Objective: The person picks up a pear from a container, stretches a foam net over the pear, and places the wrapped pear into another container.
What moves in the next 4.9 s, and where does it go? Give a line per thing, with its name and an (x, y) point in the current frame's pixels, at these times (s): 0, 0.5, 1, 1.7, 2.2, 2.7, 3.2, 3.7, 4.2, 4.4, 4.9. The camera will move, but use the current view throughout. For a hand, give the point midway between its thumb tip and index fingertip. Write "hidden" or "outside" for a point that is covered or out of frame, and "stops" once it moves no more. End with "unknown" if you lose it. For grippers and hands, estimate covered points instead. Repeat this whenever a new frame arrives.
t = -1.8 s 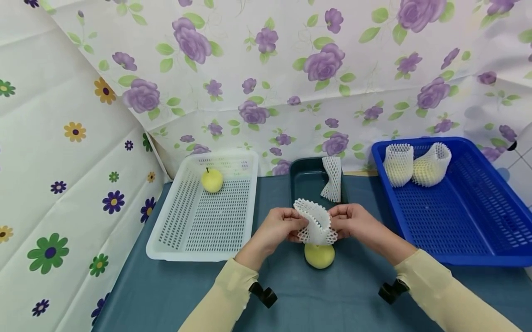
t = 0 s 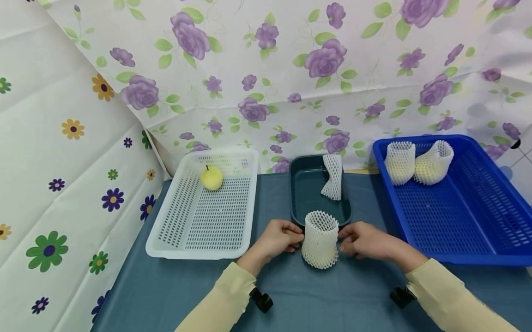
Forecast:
yellow pear: (320, 254) (320, 252) (320, 252) (320, 254) (320, 253) (321, 254) (321, 255) (322, 250) (320, 246) (318, 220) (315, 202)
white foam net: (320, 241) (321, 240) (322, 241) (321, 242) (319, 242) (321, 245) (321, 246) (324, 244) (322, 240) (325, 211) (317, 190)
left hand: (299, 234) (308, 241) (311, 245) (304, 238) (301, 241) (301, 244) (304, 245) (313, 248) (311, 244) (305, 217) (295, 195)
right hand: (332, 241) (320, 249) (319, 255) (327, 252) (329, 246) (335, 251) (327, 249) (317, 250) (314, 247) (316, 223) (312, 198)

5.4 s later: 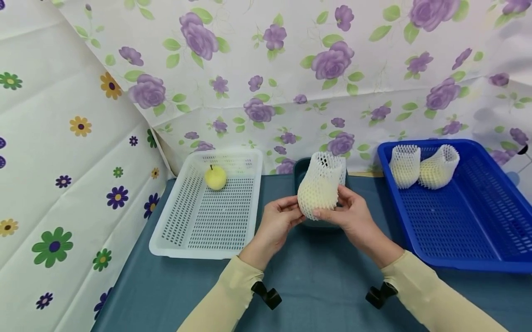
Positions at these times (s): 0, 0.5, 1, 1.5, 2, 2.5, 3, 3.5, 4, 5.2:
yellow pear: (317, 198) (318, 195) (319, 196) (322, 188) (307, 183) (311, 185) (308, 183) (312, 186) (328, 180) (418, 158)
white foam net: (320, 187) (321, 186) (321, 187) (322, 179) (307, 175) (313, 177) (309, 175) (315, 177) (334, 174) (427, 152)
left hand: (300, 201) (297, 193) (297, 192) (298, 186) (291, 182) (295, 182) (291, 183) (293, 182) (307, 178) (379, 183)
right hand: (315, 195) (316, 195) (316, 196) (318, 188) (318, 187) (317, 188) (317, 182) (319, 179) (323, 179) (411, 159)

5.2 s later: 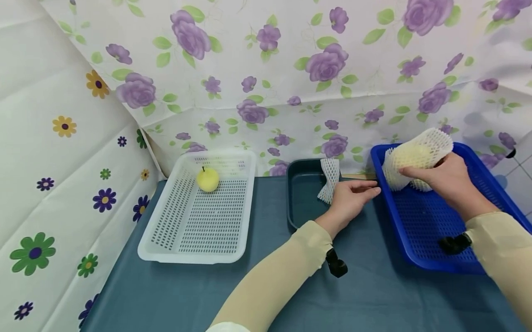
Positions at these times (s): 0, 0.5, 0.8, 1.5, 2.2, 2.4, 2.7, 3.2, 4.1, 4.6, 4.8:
yellow pear: (411, 160) (413, 175) (412, 178) (410, 190) (406, 197) stops
white foam net: (420, 155) (422, 169) (420, 174) (414, 185) (407, 192) stops
left hand: (372, 186) (383, 194) (388, 197) (389, 199) (388, 199) (388, 199) (390, 199) (377, 189) (322, 174) (308, 186) (303, 193)
right hand: (404, 162) (409, 175) (409, 178) (402, 192) (396, 199) (394, 200) (393, 200) (394, 194) (369, 160) (331, 180) (321, 188)

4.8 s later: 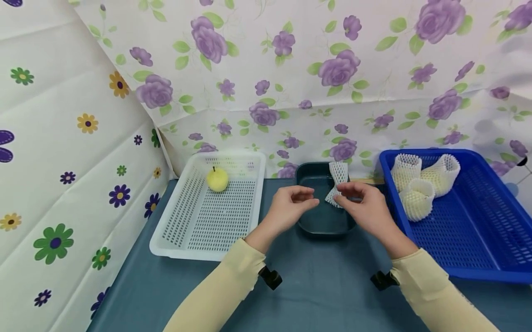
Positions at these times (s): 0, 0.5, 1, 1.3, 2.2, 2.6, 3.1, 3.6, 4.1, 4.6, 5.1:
yellow pear: (217, 180) (217, 180) (217, 180) (217, 180) (217, 180) (217, 180) (217, 179) (216, 180) (217, 188) (222, 197) (228, 203)
left hand: (313, 195) (289, 199) (225, 182) (193, 180) (170, 202) stops
right hand: (331, 190) (313, 199) (285, 182) (267, 173) (232, 166) (225, 171) (207, 169) (207, 177) (210, 184) (215, 193) (226, 202)

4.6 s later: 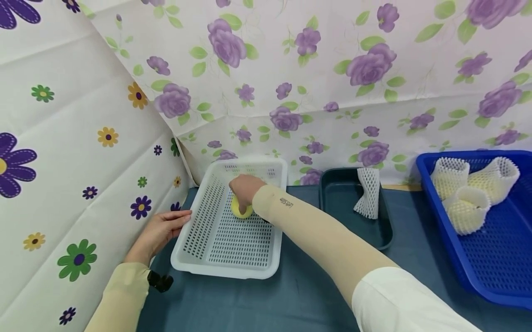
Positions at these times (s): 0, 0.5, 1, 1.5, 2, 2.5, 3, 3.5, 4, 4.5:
yellow pear: (242, 207) (248, 213) (257, 214) (257, 202) (282, 185) (320, 190) (346, 203) (350, 209) (353, 211) (353, 215)
left hand: (190, 213) (191, 213) (191, 213) (191, 214) (192, 213) (192, 213) (200, 201) (287, 189) (338, 211) (348, 213)
right hand: (235, 202) (246, 212) (252, 211) (252, 201) (275, 183) (312, 186) (336, 199) (341, 205) (343, 208) (342, 212)

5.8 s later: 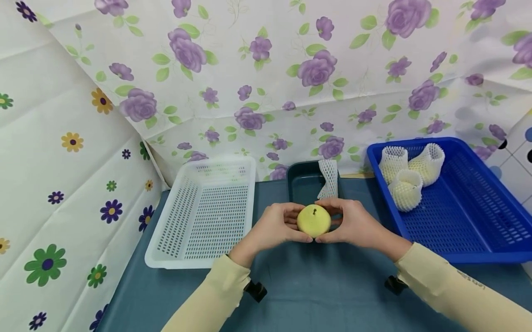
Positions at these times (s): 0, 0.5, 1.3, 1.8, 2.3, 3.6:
yellow pear: (314, 221) (318, 246) (319, 249) stops
left hand: (307, 221) (312, 246) (313, 251) (312, 251) (292, 233) (288, 190)
right hand: (311, 219) (314, 243) (314, 248) (314, 249) (324, 247) (322, 181)

